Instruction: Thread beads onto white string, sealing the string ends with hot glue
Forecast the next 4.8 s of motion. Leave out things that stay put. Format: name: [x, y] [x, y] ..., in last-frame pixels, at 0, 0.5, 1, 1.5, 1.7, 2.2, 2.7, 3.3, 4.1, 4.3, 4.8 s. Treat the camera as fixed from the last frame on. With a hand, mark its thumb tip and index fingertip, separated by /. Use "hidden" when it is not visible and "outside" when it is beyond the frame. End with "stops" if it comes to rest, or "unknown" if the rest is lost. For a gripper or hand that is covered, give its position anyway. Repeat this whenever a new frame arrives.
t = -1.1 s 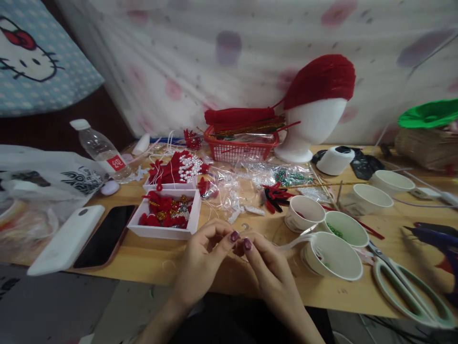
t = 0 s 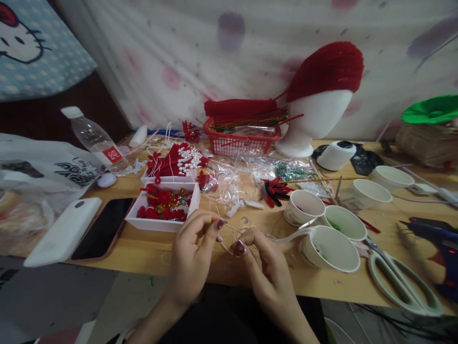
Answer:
white string: [228, 239] [230, 242] [237, 242] [233, 244] [233, 245] [237, 245] [236, 244] [232, 243] [240, 252] [239, 254] [243, 257]
left hand: [220, 221]/[228, 229] [220, 218]/[230, 222] [238, 231]/[237, 239] [236, 229]/[232, 242] [237, 229]/[230, 243] [233, 228]/[233, 244] [236, 229]/[234, 244] [229, 232]/[230, 240] [228, 254]/[241, 251] [228, 255]/[242, 254] [228, 259]/[246, 254]
right hand: [241, 243]/[241, 258] [242, 240]/[237, 251] [241, 242]/[233, 251] [240, 245]/[235, 257] [241, 246]/[237, 259] [245, 248]/[242, 262] [243, 249]/[239, 260] [236, 245]/[232, 250] [244, 253]/[247, 261] [243, 253]/[245, 262] [246, 255]/[248, 263]

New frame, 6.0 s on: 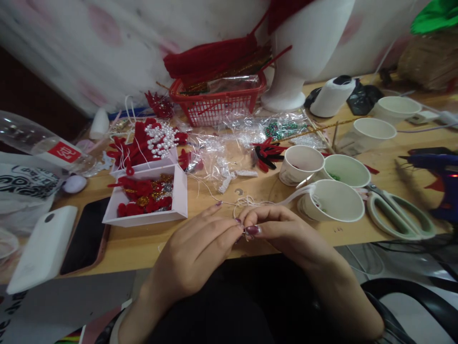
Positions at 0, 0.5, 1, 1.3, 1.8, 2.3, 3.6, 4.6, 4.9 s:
right hand: [249, 231]/[250, 236] [251, 231]/[247, 241] [248, 229]/[247, 239] [248, 229]/[249, 241] [248, 229]/[247, 240] [247, 231]/[245, 240] [250, 233]/[248, 247] [245, 237]/[248, 260] [245, 237]/[249, 261]

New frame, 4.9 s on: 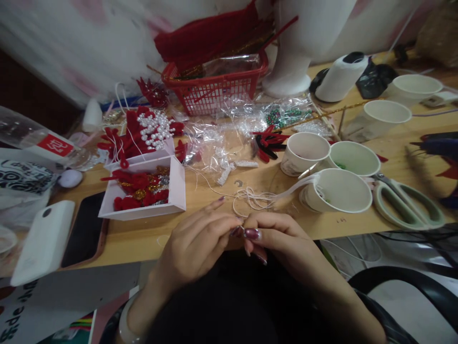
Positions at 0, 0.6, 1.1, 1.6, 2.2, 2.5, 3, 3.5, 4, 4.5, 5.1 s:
white string: [241, 230] [240, 236] [231, 227] [217, 252] [225, 242] [222, 232] [229, 227] [238, 223] [253, 231] [242, 204] [243, 204]
green bead: hidden hidden hidden hidden hidden hidden hidden hidden [265, 178] [235, 192] [237, 191]
left hand: [228, 229]/[239, 224] [228, 230]/[234, 234] [221, 224]/[230, 235] [126, 229]/[152, 241] [187, 233]/[190, 237] unknown
right hand: [245, 230]/[249, 254] [241, 237]/[245, 259] [232, 233]/[232, 237] [272, 234]/[271, 239] [271, 211]/[268, 214] [242, 212]/[234, 217] [248, 232]/[238, 232] [256, 234]/[263, 240] [267, 215]/[264, 220] [242, 206]/[240, 215] [244, 208]/[246, 217]

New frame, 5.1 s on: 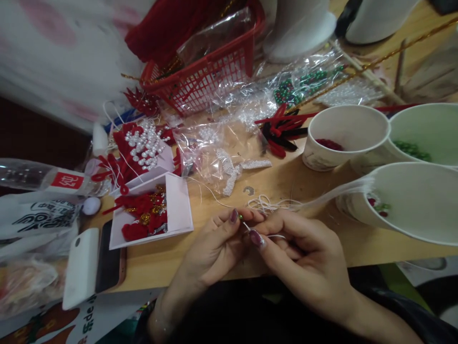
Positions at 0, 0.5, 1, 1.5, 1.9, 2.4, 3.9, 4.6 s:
green bead: [240, 218] [243, 218] [243, 221] [246, 227] [245, 224] [244, 229] hidden hidden
left hand: [245, 215]/[249, 218] [246, 214]/[253, 217] [249, 216]/[258, 222] [243, 218]/[256, 223] [245, 221]/[251, 216] [246, 225]/[247, 225] [239, 234]/[247, 235] [239, 233]/[238, 232]
right hand: [255, 237]/[259, 252] [255, 230]/[264, 247] [255, 233]/[266, 246] [255, 228]/[259, 238] [256, 229]/[255, 239] [251, 231]/[243, 236] [251, 239]/[238, 244] [250, 239]/[237, 237]

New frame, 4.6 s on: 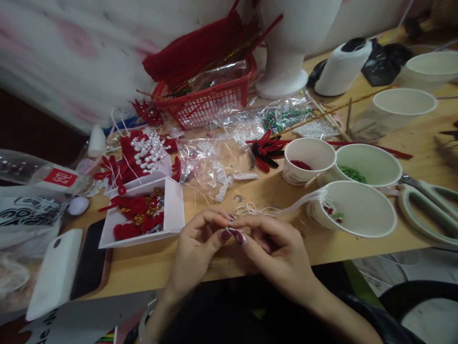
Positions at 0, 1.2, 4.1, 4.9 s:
white string: [235, 230] [233, 233] [135, 200] hidden
right hand: [237, 234]/[227, 232] [237, 236]/[225, 237] [279, 240]/[301, 238] [284, 187]/[273, 170]

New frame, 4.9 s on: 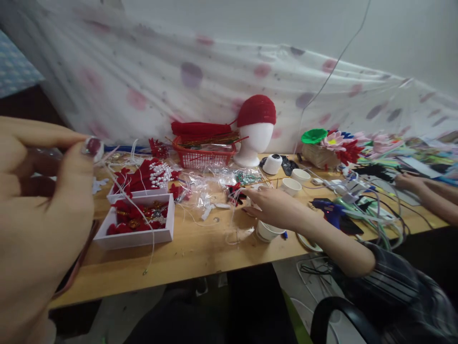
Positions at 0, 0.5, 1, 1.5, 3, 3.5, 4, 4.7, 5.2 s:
white string: hidden hidden [236, 195] [244, 224] hidden hidden hidden [218, 233] [218, 231]
right hand: [247, 205]/[242, 198] [273, 182]/[270, 180] [304, 180]/[300, 156] [241, 231]/[239, 238] unknown

